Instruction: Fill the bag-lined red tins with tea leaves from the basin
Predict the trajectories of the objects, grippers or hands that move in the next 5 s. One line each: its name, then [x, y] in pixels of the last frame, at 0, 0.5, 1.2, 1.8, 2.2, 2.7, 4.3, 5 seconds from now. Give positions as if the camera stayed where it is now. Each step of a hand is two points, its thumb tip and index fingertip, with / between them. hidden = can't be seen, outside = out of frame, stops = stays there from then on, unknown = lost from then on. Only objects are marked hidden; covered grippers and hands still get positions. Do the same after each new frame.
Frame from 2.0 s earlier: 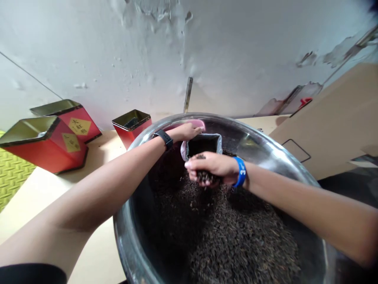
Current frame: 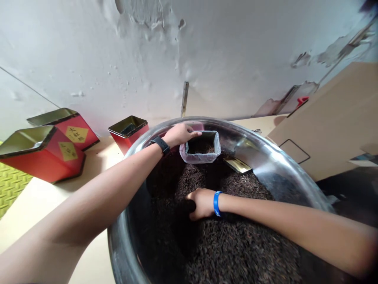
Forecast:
clear plastic liner bag: [201, 150] [198, 153] [198, 153] [200, 151] [200, 150] [202, 142] [200, 151] [200, 151]
handful of dark tea leaves: [188, 207] [195, 139] hidden hidden [169, 221] [181, 165] hidden [188, 244]
left hand: [201, 134]/[193, 138] [193, 136]/[191, 140] [198, 135]/[193, 138] [196, 135]/[198, 134] stops
right hand: [190, 221]/[191, 211] [191, 143]/[189, 135] [210, 147]/[199, 149] [180, 188]/[181, 171] [173, 250]/[166, 211] [179, 174]/[174, 161] [181, 224]/[188, 204] [199, 260]/[184, 238]

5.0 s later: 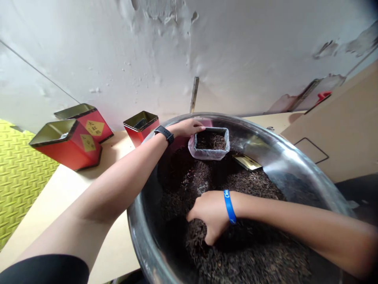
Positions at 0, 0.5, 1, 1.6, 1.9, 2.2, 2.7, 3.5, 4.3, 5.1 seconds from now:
handful of dark tea leaves: [197, 231] [207, 136] hidden hidden hidden hidden hidden [208, 139] hidden [205, 132]
left hand: [205, 130]/[203, 133] [203, 131]/[201, 134] [206, 128]/[199, 134] [206, 128]/[201, 133] [206, 128]/[199, 134] [207, 128]/[201, 135] [206, 128]/[199, 135] [207, 128]/[198, 135] [206, 127]/[198, 135] [198, 125]/[200, 129]
right hand: [207, 246]/[193, 226] [199, 148]/[198, 137] [220, 145]/[207, 142] [205, 180]/[200, 163] [201, 199]/[188, 175] [195, 198]/[185, 180] [194, 193]/[198, 190] [219, 139]/[206, 136] unknown

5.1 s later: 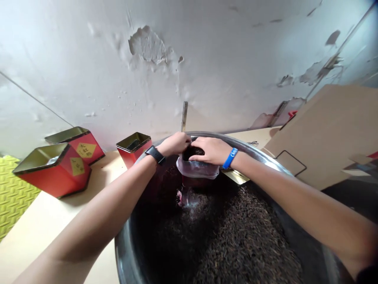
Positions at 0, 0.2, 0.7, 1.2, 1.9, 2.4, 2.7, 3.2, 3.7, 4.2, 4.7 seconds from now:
red square tea tin: [198, 170] [200, 182] [195, 189] [196, 190] [207, 192] stops
clear plastic liner bag: [198, 166] [200, 175] [194, 187] [194, 186] [196, 179] [197, 166] [197, 165] [200, 164] [200, 164] [199, 169] [203, 169]
left hand: [188, 145]/[190, 148] [190, 156]/[192, 160] [192, 171]/[196, 169] [197, 160]/[193, 175] [200, 161]/[191, 162] [193, 148]/[192, 146] [193, 144]/[189, 146] [187, 141]/[186, 144] [183, 149]/[188, 144] [208, 149]/[211, 151] [201, 162]/[205, 164]
right hand: [192, 154]/[192, 145] [205, 152]/[200, 148] [200, 171]/[199, 165] [210, 172]/[211, 180] [216, 174]/[219, 174] [218, 166]/[210, 157] [214, 169]/[207, 160] [221, 175]/[210, 168] [224, 159]/[218, 142] [210, 180]/[204, 168] [209, 168]/[203, 163]

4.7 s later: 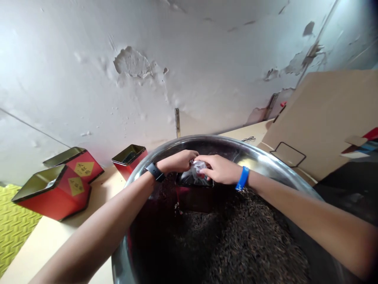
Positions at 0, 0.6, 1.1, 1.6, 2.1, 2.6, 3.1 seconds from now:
red square tea tin: [195, 194] [195, 194] [200, 192] [202, 189] [191, 189] [186, 188] [186, 188]
black and gold tin lid: [236, 177] [236, 177] [236, 177] [219, 158] [195, 171] [277, 143] [277, 143]
left hand: [193, 166]/[198, 167] [203, 161]/[202, 157] [202, 163]/[199, 165] [194, 164]/[197, 165] [187, 148]/[184, 157] [181, 166]/[183, 165] [181, 167]/[184, 167]
right hand: [200, 171]/[194, 167] [204, 163]/[201, 162] [213, 155]/[217, 156] [224, 153]/[220, 150] [189, 152]/[186, 153] [194, 128]/[189, 134] [186, 149]/[191, 146]

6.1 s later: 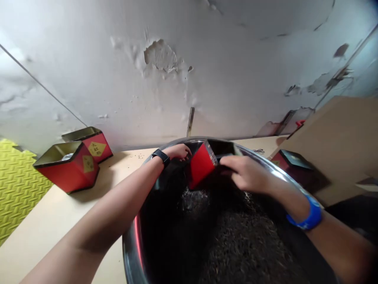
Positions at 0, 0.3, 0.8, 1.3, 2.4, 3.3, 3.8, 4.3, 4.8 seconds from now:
red square tea tin: [208, 165] [205, 184] [208, 189] [209, 191] [216, 197] stops
clear plastic liner bag: hidden hidden hidden hidden [208, 180] [212, 174] [205, 178] [207, 185] [207, 199]
black and gold tin lid: hidden [201, 181] [206, 180] [224, 151] hidden [235, 180] stops
right hand: [228, 171]/[221, 173] [208, 199]/[201, 198] [209, 186]/[203, 180] [244, 156]/[243, 162] [213, 179]/[210, 174] [225, 164]/[223, 165] [219, 178]/[216, 178] [223, 190]/[221, 195] [222, 206]/[220, 205]

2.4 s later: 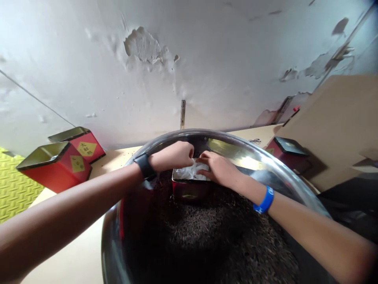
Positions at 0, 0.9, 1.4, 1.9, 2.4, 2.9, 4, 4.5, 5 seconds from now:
red square tea tin: [191, 184] [191, 184] [191, 184] [191, 184] [191, 184] [191, 184] [181, 191] [189, 188] [189, 193]
clear plastic liner bag: [191, 171] [195, 164] [191, 170] [187, 176] [190, 190] [187, 178] [185, 183] [187, 177] [188, 183]
left hand: [190, 161]/[190, 162] [177, 155]/[177, 156] [177, 171]/[175, 174] [171, 186]/[175, 188] [170, 209]/[170, 206] [176, 155]/[180, 152] [198, 169]/[199, 171] [181, 167]/[180, 169] [170, 175]/[175, 178]
right hand: [199, 170]/[198, 165] [210, 154]/[208, 155] [209, 169]/[205, 170] [209, 181]/[208, 186] [209, 197]/[208, 196] [199, 158]/[195, 161] unknown

